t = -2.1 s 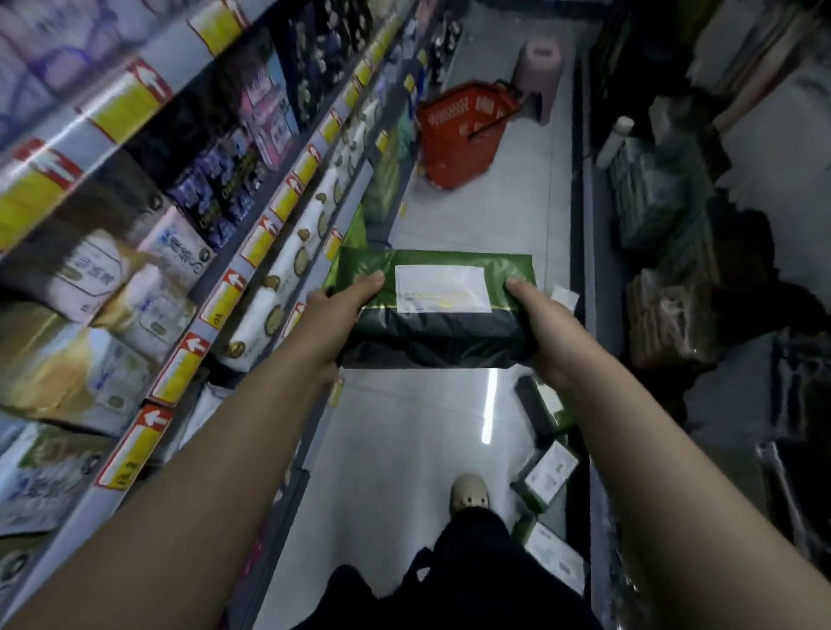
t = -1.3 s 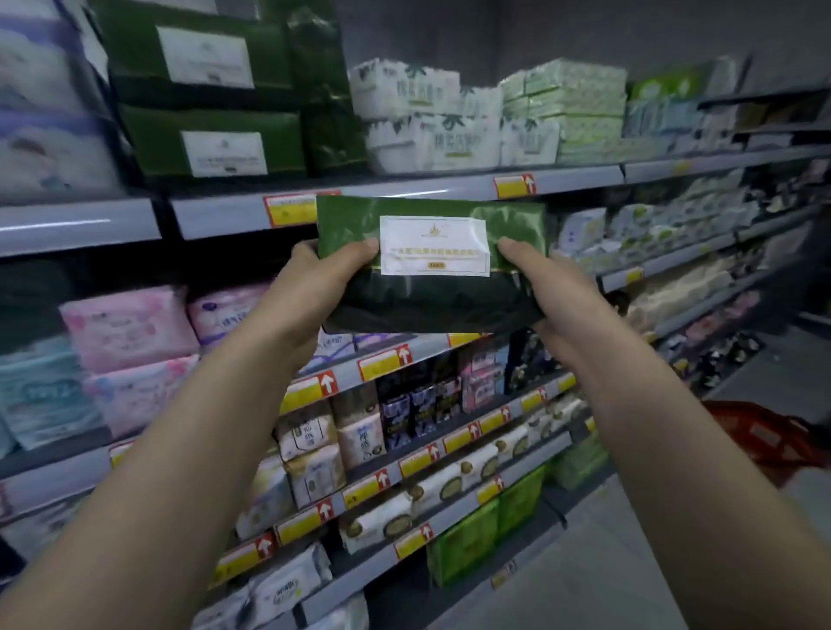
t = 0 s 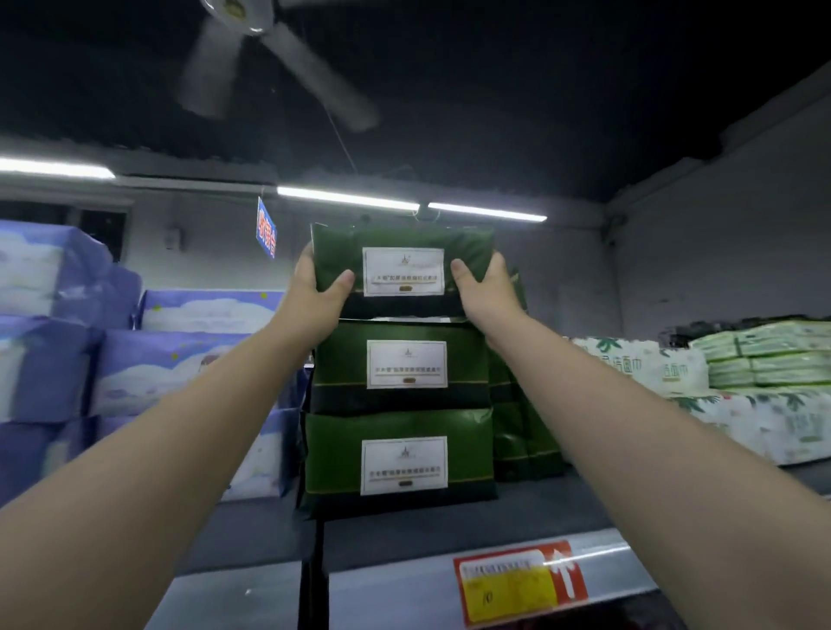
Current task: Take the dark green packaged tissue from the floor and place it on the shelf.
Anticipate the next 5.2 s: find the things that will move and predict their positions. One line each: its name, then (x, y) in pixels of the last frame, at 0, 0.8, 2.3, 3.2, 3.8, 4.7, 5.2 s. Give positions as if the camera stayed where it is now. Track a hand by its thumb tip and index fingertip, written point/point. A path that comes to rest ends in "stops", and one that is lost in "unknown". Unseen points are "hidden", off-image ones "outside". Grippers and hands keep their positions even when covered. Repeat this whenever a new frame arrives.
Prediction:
left hand: (348, 270)/(331, 240) (411, 347)/(380, 294) unknown
right hand: (456, 256)/(481, 251) (466, 361)/(496, 315) unknown

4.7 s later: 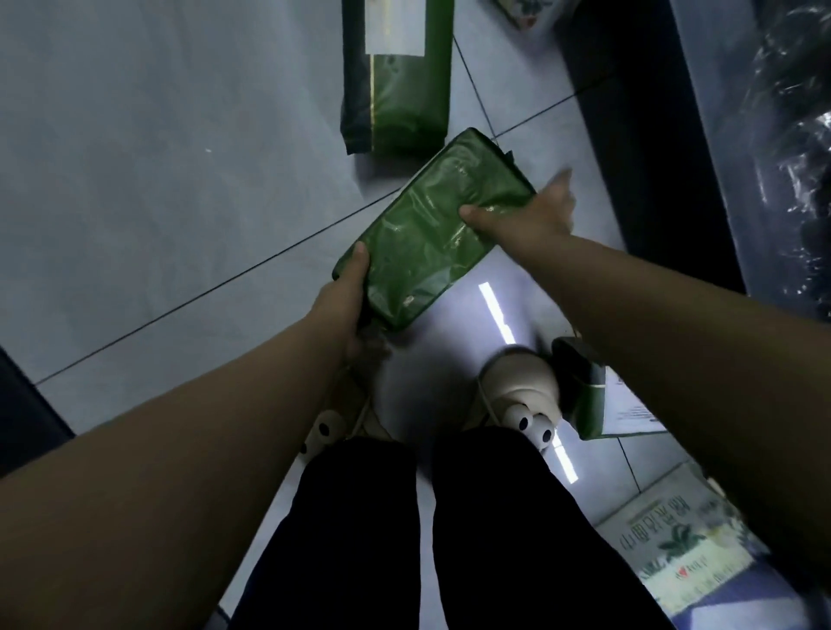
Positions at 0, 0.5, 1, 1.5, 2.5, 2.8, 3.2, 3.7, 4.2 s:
dark green tissue pack: (432, 227) (338, 225) hidden hidden hidden hidden hidden hidden hidden
left hand: (367, 231)/(374, 273) (272, 201)/(299, 222) unknown
right hand: (460, 209)/(548, 178) (522, 117)/(526, 172) unknown

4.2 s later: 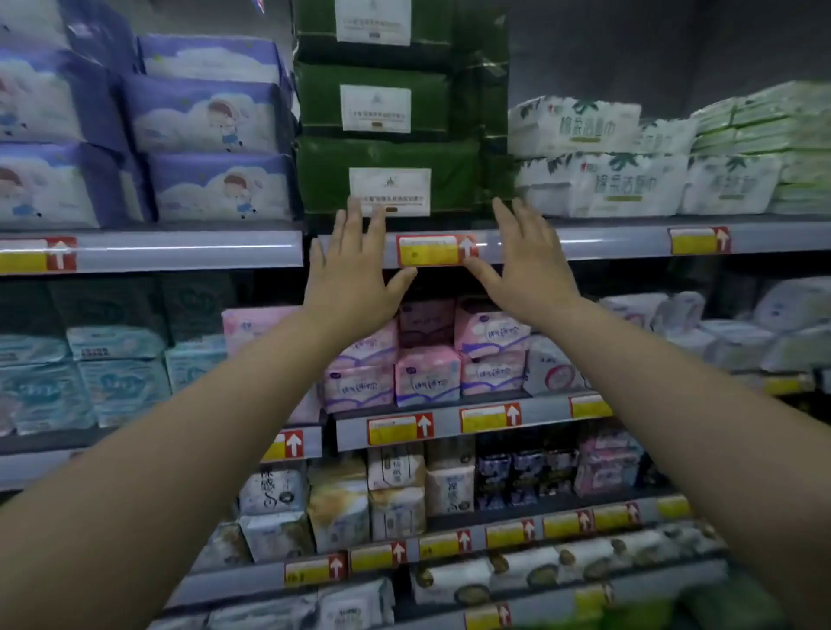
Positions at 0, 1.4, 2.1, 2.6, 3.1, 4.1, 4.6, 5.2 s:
dark green tissue pack: outside outside outside outside outside outside outside (675, 454)
left hand: (412, 261)/(371, 199) outside outside outside outside outside (743, 580)/(714, 549) (601, 424)/(500, 378)
right hand: (466, 254)/(501, 197) outside outside outside outside outside outside (698, 433)/(699, 411)

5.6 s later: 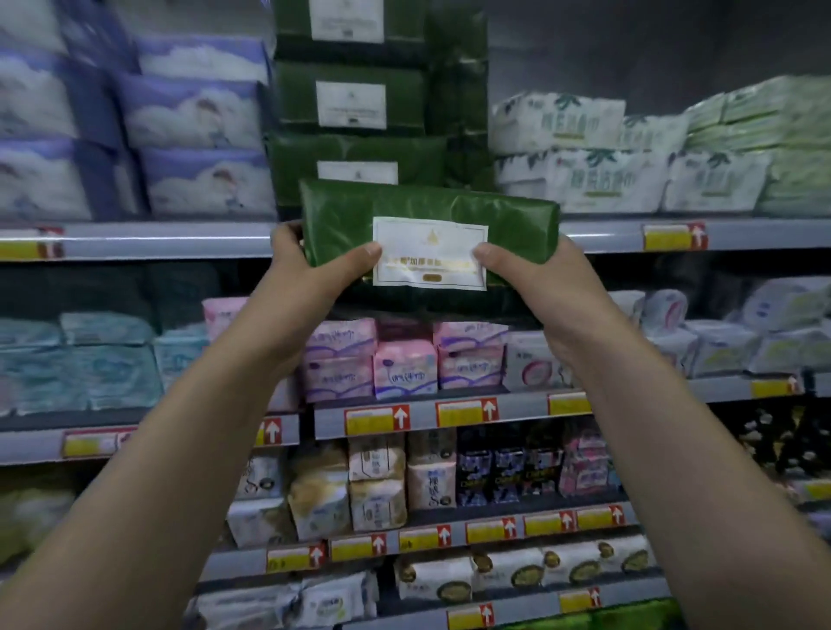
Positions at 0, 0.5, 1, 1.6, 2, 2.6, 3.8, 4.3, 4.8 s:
dark green tissue pack: (430, 251) (344, 55) (344, 79) (335, 104) hidden hidden hidden hidden hidden
left hand: (382, 242)/(328, 221) (294, 47)/(256, 22) (310, 81)/(274, 53) (358, 317)/(345, 250) (448, 515)/(449, 437) outside outside outside outside
right hand: (473, 246)/(485, 235) (389, 45)/(440, 37) (385, 69)/(431, 70) (413, 310)/(443, 249) (508, 542)/(534, 477) outside unknown

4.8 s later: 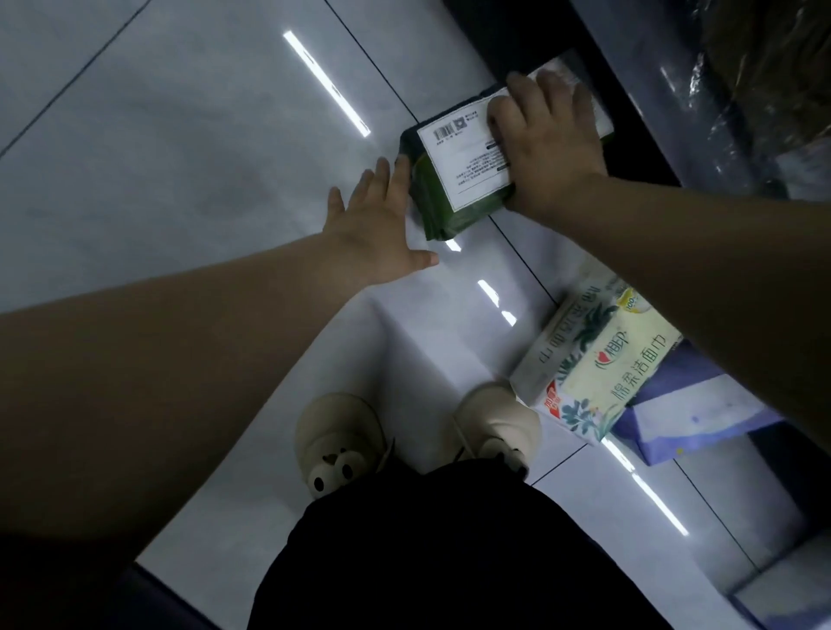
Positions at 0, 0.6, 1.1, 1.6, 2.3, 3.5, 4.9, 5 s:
dark green tissue pack: (500, 149) (421, 318) (415, 298) hidden hidden hidden hidden hidden
left hand: (436, 256)/(399, 149) (366, 237)/(338, 245) (330, 246)/(313, 261) unknown
right hand: (505, 196)/(501, 104) (501, 178)/(515, 180) (485, 298)/(490, 305) unknown

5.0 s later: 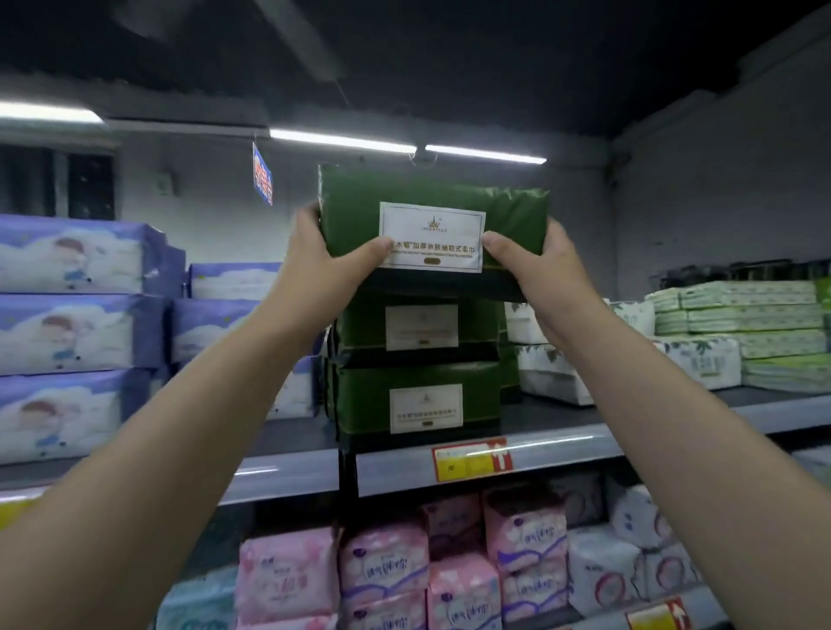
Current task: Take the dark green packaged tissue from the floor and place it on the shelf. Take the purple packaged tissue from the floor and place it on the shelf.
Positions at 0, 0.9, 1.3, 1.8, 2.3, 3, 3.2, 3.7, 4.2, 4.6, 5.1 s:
dark green tissue pack: (434, 234) (409, 241) (407, 238) hidden hidden hidden hidden hidden hidden hidden hidden
left hand: (385, 234)/(336, 203) (360, 274)/(336, 236) (392, 360)/(356, 294) outside/(544, 612) outside unknown
right hand: (483, 228)/(509, 218) (465, 263)/(501, 226) (465, 354)/(497, 294) outside/(645, 626) outside unknown

